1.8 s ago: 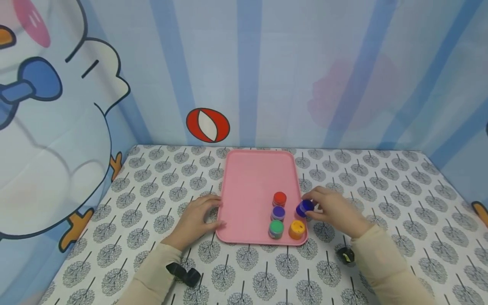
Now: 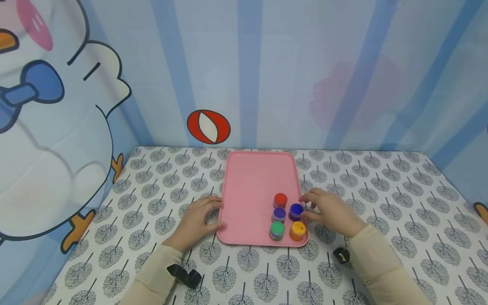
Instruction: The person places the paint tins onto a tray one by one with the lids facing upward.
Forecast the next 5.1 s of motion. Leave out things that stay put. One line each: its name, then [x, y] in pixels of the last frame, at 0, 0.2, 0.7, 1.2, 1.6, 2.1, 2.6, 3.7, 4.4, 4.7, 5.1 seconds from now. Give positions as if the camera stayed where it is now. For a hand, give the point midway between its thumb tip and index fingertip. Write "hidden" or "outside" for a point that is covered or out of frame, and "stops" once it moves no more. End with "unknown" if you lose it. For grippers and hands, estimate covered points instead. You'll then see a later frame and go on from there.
right hand: [295, 205] [298, 204] [304, 203] [314, 200] [319, 203] [322, 203] [326, 207] [326, 208] [324, 210] [322, 207] [316, 202]

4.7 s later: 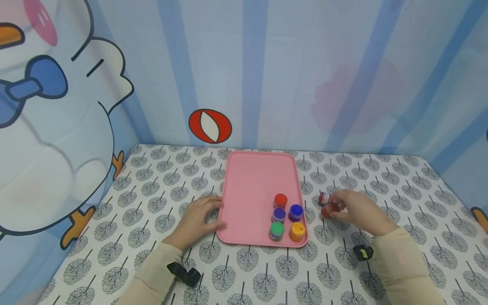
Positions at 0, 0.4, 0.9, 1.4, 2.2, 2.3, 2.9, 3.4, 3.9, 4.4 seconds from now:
brown paint tin: [329, 210] [324, 205] [315, 200] [307, 197] [297, 197] stops
right hand: [322, 208] [316, 203] [308, 196] [300, 194] [291, 193] [291, 194] [288, 196] [287, 195] [289, 192] [293, 189]

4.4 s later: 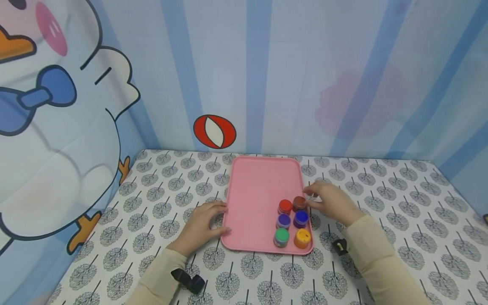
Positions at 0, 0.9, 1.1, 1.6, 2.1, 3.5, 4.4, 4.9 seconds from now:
right hand: [298, 194] [316, 192] [320, 194] [325, 196] [326, 199] [326, 200] [322, 198] [319, 194]

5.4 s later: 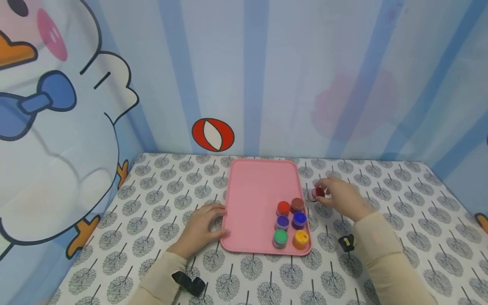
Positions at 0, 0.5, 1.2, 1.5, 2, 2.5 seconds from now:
dark red paint tin with white label: [317, 194] [307, 191] [301, 188] [299, 189] [296, 191] [295, 191]
right hand: [310, 190] [301, 188] [294, 187] [292, 187] stops

